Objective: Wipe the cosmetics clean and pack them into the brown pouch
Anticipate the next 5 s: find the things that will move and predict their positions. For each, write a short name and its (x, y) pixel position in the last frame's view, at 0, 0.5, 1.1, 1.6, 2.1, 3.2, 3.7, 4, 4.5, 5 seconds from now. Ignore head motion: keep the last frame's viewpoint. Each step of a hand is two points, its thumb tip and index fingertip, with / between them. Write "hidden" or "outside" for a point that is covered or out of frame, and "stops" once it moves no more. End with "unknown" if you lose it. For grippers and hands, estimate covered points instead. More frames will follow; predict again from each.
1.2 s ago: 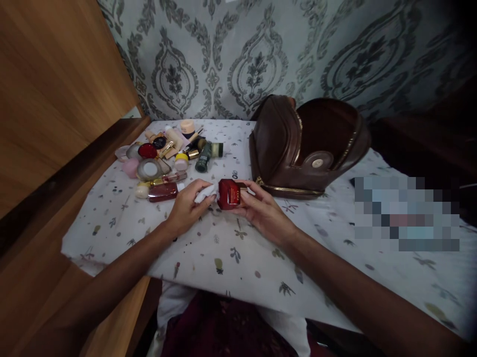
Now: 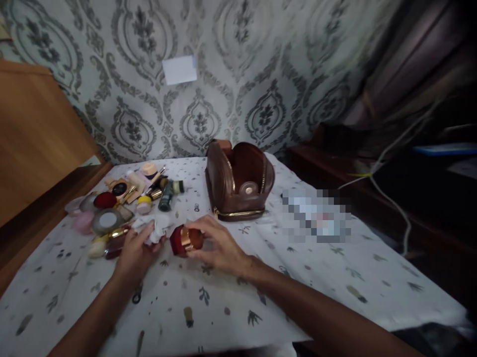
red jar with copper lid: (186, 240) (194, 233) (201, 236) (198, 238) hidden hidden hidden hidden (232, 164) hidden
white wipe: (151, 233) hidden hidden hidden (200, 230) stops
left hand: (154, 220)/(158, 225) (180, 247)/(180, 228) (199, 244)/(204, 222) (197, 245)/(200, 223) unknown
right hand: (186, 257)/(183, 228) (193, 250)/(190, 217) (194, 251)/(198, 209) (230, 212)/(221, 192) (228, 212)/(222, 197) (227, 216)/(220, 210) (224, 216)/(218, 209) (224, 213)/(217, 207) (221, 214)/(215, 200) (202, 240)/(192, 235)

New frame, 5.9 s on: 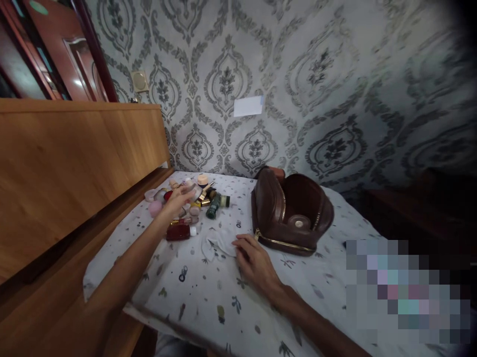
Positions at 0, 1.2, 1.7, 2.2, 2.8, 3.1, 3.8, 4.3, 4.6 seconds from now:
white wipe: (219, 243) (219, 243) (219, 243) (219, 243) (214, 228) (215, 219) (227, 222) (221, 222) (227, 220)
wide frosted jar with gold lid: hidden (230, 219) (232, 220) (233, 221) (231, 221) (231, 225) (231, 233) stops
right hand: (239, 247)/(231, 245) (228, 229)/(233, 216) (229, 234)/(233, 217) (227, 235)/(234, 216) (226, 233)/(233, 219) (224, 237)/(228, 219) (221, 243)/(221, 222) (222, 241)/(225, 220) (222, 242)/(223, 226)

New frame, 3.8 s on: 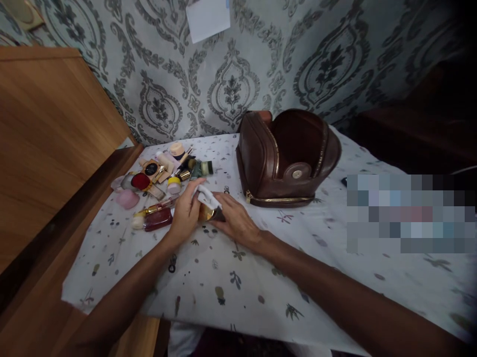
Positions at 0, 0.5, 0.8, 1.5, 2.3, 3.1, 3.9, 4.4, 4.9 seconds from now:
white wipe: (206, 196) (201, 198) (206, 195) (206, 201) (208, 204) (194, 206) (208, 209) (189, 198) (199, 193)
wide frosted jar with gold lid: (211, 211) (213, 208) (211, 209) (218, 206) (219, 206) (215, 202) (209, 203) (216, 200) (215, 204)
left hand: (200, 194)/(208, 183) (202, 195)/(200, 206) (210, 205)/(209, 192) (213, 217)/(216, 213) (210, 212)/(200, 216) (202, 199)/(200, 204) (209, 212)/(214, 209) (197, 197)/(201, 191) (201, 201)/(205, 193)
right hand: (208, 220)/(202, 197) (209, 218)/(206, 194) (209, 218)/(206, 201) (209, 216)/(209, 197) (211, 216)/(207, 193) (208, 214)/(212, 194) (215, 213)/(203, 194) (209, 213)/(213, 191) (209, 212)/(212, 194)

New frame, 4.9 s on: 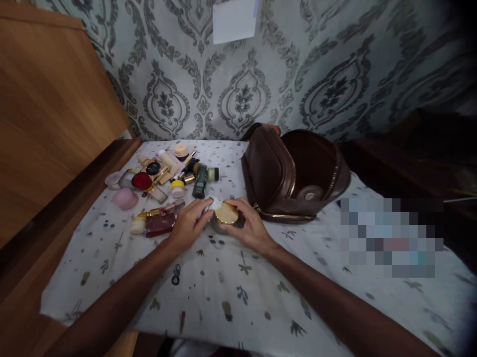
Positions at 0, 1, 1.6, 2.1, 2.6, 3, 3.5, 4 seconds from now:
white wipe: (214, 205) (248, 244) (218, 219) (204, 225) (195, 249) (218, 236) (208, 228) (206, 218)
wide frosted jar with gold lid: (226, 216) (223, 210) (223, 220) (220, 224) (225, 208) (231, 204) (224, 211) (222, 216)
left hand: (212, 212)/(216, 203) (226, 236)/(229, 227) (206, 209)/(214, 205) (203, 216)/(213, 214) (214, 219)/(212, 218) (220, 222)/(215, 223) (206, 207)/(206, 211) (204, 208)/(210, 198)
right hand: (220, 224)/(223, 205) (231, 211)/(225, 197) (234, 231)/(224, 208) (232, 233)/(226, 210) (236, 219)/(236, 200) (231, 220)/(242, 201) (226, 226)/(231, 206) (233, 224)/(231, 205)

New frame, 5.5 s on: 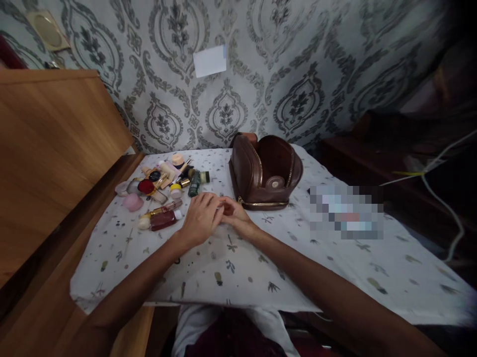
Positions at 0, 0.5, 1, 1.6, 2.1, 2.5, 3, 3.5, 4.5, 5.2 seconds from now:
white wipe: hidden (205, 197) hidden hidden (201, 217) (201, 217) (201, 217) (201, 217) (201, 217) (180, 203)
wide frosted jar with gold lid: hidden (207, 212) (215, 199) (223, 205) (218, 207) (267, 146) (271, 159) (269, 161) (264, 165) hidden
left hand: (219, 206)/(218, 209) (211, 193)/(211, 195) unknown
right hand: (213, 218)/(215, 203) (219, 215)/(214, 202) (216, 209)/(221, 194) (217, 212)/(221, 188) (227, 200)/(227, 190) (228, 216)/(223, 214) (227, 219)/(220, 217) (227, 220)/(221, 219) (225, 220)/(220, 221) (220, 220)/(219, 223)

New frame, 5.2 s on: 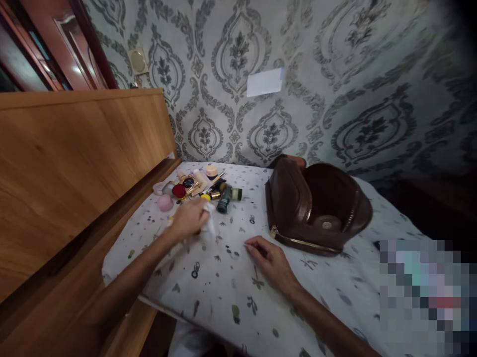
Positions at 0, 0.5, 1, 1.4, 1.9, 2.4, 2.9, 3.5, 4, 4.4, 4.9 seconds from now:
white wipe: (208, 215) (174, 180) (194, 191) (218, 204) (231, 225) (221, 220) (232, 231) (241, 231) (223, 230) (232, 253) (242, 241)
small glass jar with gold lid: (168, 189) hidden hidden hidden (236, 233) (233, 235) (241, 239) (241, 242) (234, 237) (242, 233) (245, 249)
red jar with orange-gold lid: (179, 191) (179, 191) (179, 191) (170, 209) (167, 213) stops
left hand: (204, 211)/(206, 208) (181, 183)/(176, 181) unknown
right hand: (248, 246)/(245, 248) (233, 241)/(232, 245) (227, 244)/(224, 246) (226, 239)/(230, 220) (228, 240)/(237, 221) (231, 246)/(234, 225) (233, 249)/(236, 228) (231, 249)/(236, 234) (231, 249)/(237, 227) (237, 244)/(243, 226) (237, 247)/(236, 234)

